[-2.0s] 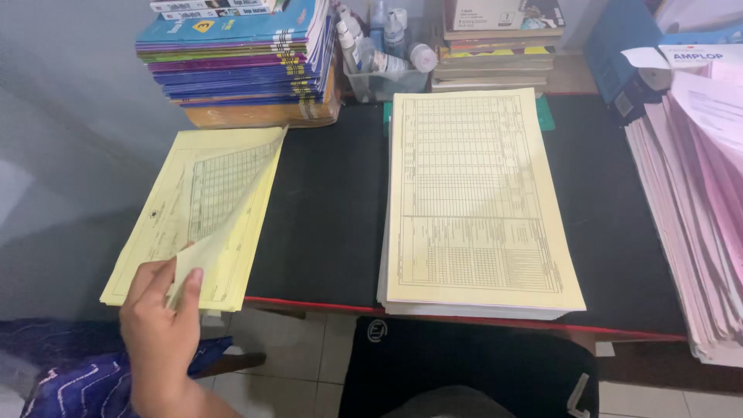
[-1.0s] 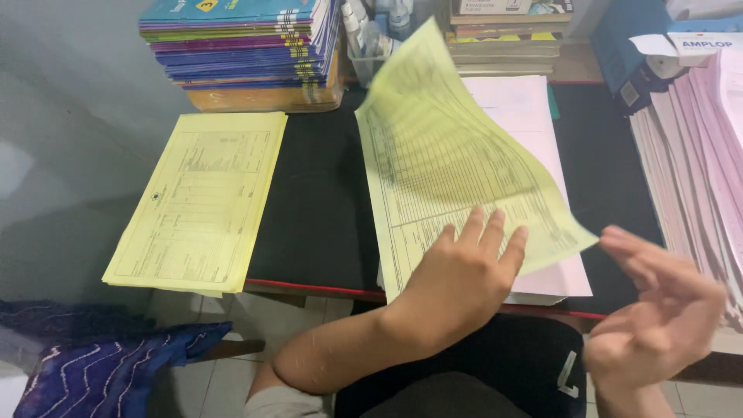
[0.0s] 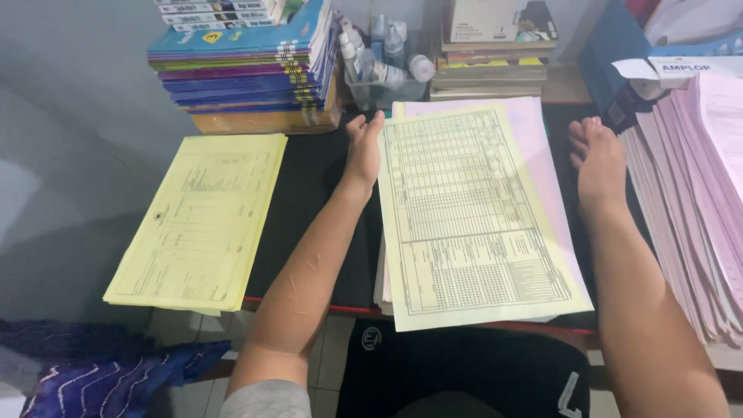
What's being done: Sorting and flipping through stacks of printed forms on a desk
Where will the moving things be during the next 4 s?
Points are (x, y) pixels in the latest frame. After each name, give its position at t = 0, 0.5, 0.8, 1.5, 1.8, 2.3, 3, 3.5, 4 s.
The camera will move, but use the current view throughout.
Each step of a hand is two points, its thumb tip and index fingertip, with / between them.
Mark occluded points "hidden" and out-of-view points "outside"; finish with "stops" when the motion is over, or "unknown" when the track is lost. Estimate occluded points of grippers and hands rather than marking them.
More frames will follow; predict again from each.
yellow form with grid table: (467, 211) (464, 212) (464, 214) (468, 209) (471, 212) (472, 203) (454, 199) stops
pink printed form: (541, 168) (448, 111) (443, 115) (452, 103) (463, 107) (456, 97) (445, 89) hidden hidden
left hand: (378, 114)/(363, 118) (378, 126)/(359, 115) (373, 127)/(357, 118) (376, 131)/(361, 121) (374, 127)/(365, 117) (347, 130)/(352, 117) (354, 93)/(380, 98) (372, 98)/(388, 106) (370, 101)/(385, 107)
right hand: (596, 124)/(581, 121) (509, 119)/(497, 114) (524, 117)/(513, 112) (528, 120)/(521, 108) (531, 128)/(519, 118) (552, 133)/(531, 118) (506, 317)/(529, 234) (506, 305)/(544, 227) (514, 301)/(545, 232)

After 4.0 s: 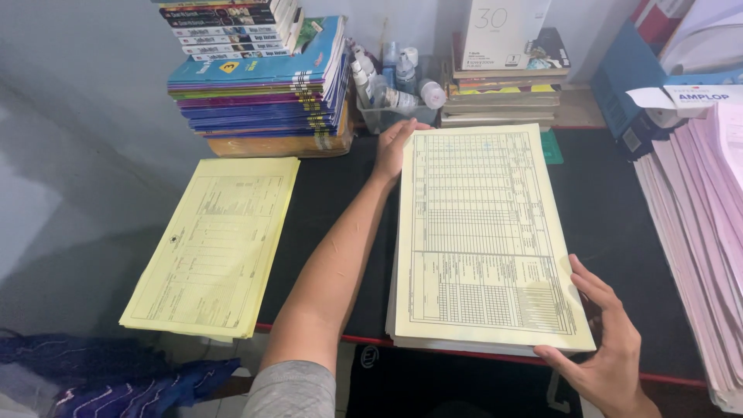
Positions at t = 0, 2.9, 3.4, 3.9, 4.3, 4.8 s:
yellow form with round emblem: (217, 244) (217, 244) (219, 245) (210, 214) (215, 218) (362, 176)
pink printed form: hidden hidden hidden (711, 188) (536, 251) (491, 239)
left hand: (414, 122)/(428, 130) (249, 320)/(226, 281) (180, 322)/(187, 287) (171, 274)/(169, 263) (186, 263)/(181, 244) (384, 268)/(388, 235)

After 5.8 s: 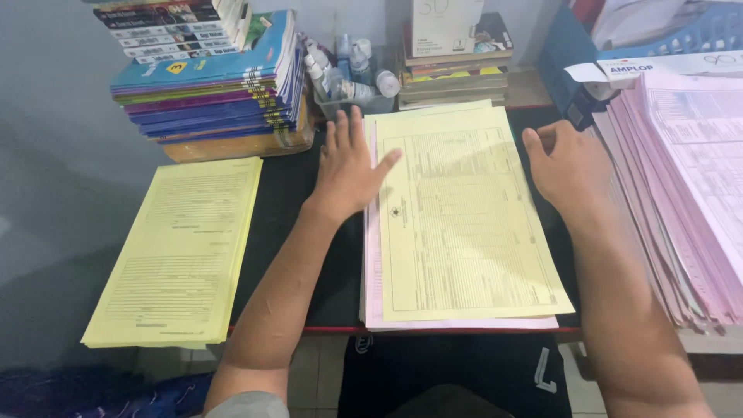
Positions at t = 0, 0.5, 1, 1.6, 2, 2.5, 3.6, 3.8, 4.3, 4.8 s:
yellow form with round emblem: (464, 211) (455, 211) (452, 210) stops
pink printed form: (373, 250) (374, 269) (375, 277) (374, 278) (373, 281) (375, 281) hidden hidden hidden hidden
left hand: (401, 155)/(360, 112) (370, 143)/(359, 129) (369, 139)/(357, 128) (371, 138)/(361, 119) (359, 133)/(358, 116) (354, 111)/(362, 110) (368, 98)/(386, 111) (359, 100)/(388, 114) (367, 104)/(384, 117) (372, 103)/(383, 111)
right hand: (531, 132)/(542, 141) (510, 140)/(507, 123) (516, 137)/(501, 122) (525, 135)/(504, 118) (533, 135)/(509, 116) (562, 312)/(559, 250) (525, 299)/(535, 264) (526, 296)/(534, 266) (532, 293)/(534, 266) (529, 299)/(541, 266)

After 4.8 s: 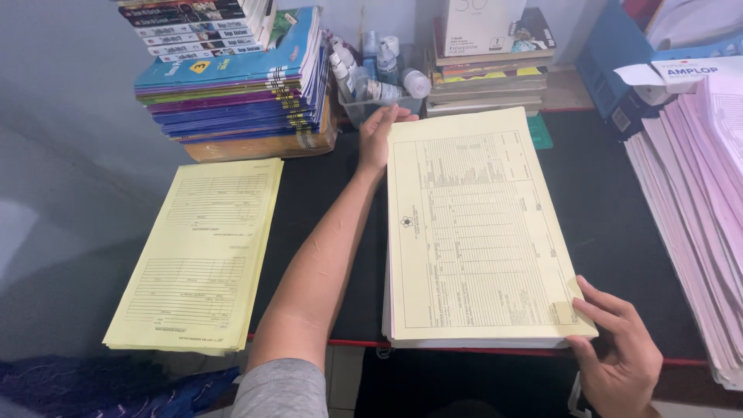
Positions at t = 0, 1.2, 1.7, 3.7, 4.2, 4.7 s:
yellow form with two lined tables: (202, 247) (202, 247) (202, 247) (202, 247) (200, 254) (189, 261)
pink printed form: hidden hidden hidden (736, 159) (696, 177) (592, 226)
left hand: (396, 107)/(408, 116) (393, 183)/(381, 162) (399, 186)/(378, 165) (220, 339)/(206, 303) (214, 341)/(198, 309) (155, 365)/(162, 331)
right hand: (566, 340)/(580, 302) (590, 186)/(551, 173) (550, 206)/(543, 180) unknown

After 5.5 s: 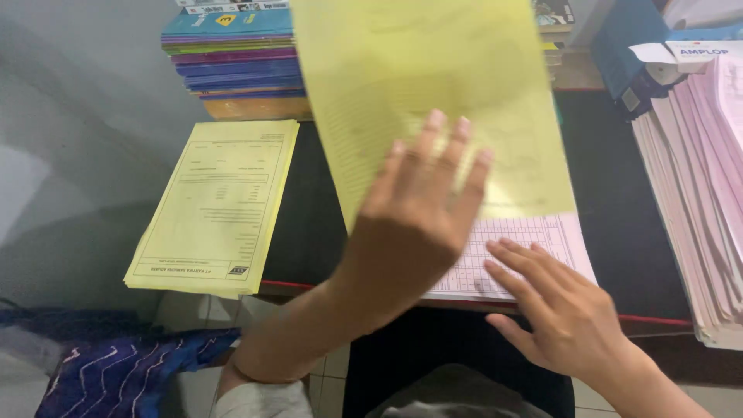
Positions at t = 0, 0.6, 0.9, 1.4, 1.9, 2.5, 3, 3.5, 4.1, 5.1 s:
yellow form with two lined tables: (430, 104) (495, 168) (485, 179) (493, 164) (500, 156) (497, 115) (499, 118) (507, 151) (517, 132) (535, 154)
pink printed form: (511, 246) (557, 99) (557, 99) (487, 48) (492, 35) (551, 3) hidden hidden hidden hidden
left hand: (460, 172)/(477, 151) (532, 205)/(522, 140) (410, 91)/(395, 79) (412, 78)/(398, 68) (396, 39)/(411, 38) (423, 13)/(440, 20) (424, 16)/(441, 31) (422, 50)/(420, 52) (448, 74)/(430, 66) (515, 165)/(506, 113)
right hand: (492, 309)/(495, 265) (605, 190)/(610, 170) (586, 95)/(588, 87) (561, 86)/(565, 82) (583, 234)/(625, 149) (544, 187)/(582, 144) (576, 181)/(612, 135) (623, 78)/(606, 71) (604, 62)/(577, 67) (578, 136)/(587, 91)

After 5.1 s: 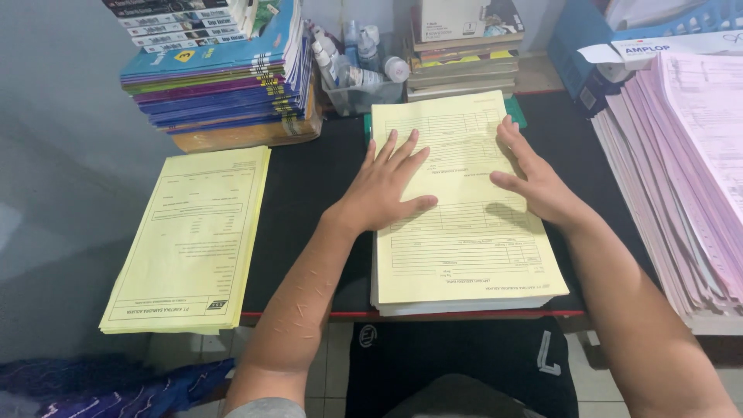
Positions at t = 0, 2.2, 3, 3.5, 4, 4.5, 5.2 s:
yellow form with company letterhead: (193, 232) (200, 242) (369, 160) (386, 172) (405, 183) (425, 178) (432, 181)
pink printed form: (711, 139) hidden (447, 150) (464, 167) (464, 167) (405, 89) (412, 86)
left hand: (440, 205)/(429, 151) (176, 303)/(178, 293) (414, 255)/(413, 236) (419, 248)/(426, 211) (346, 117)/(322, 103) (368, 112)/(350, 99) (349, 68)/(363, 73)

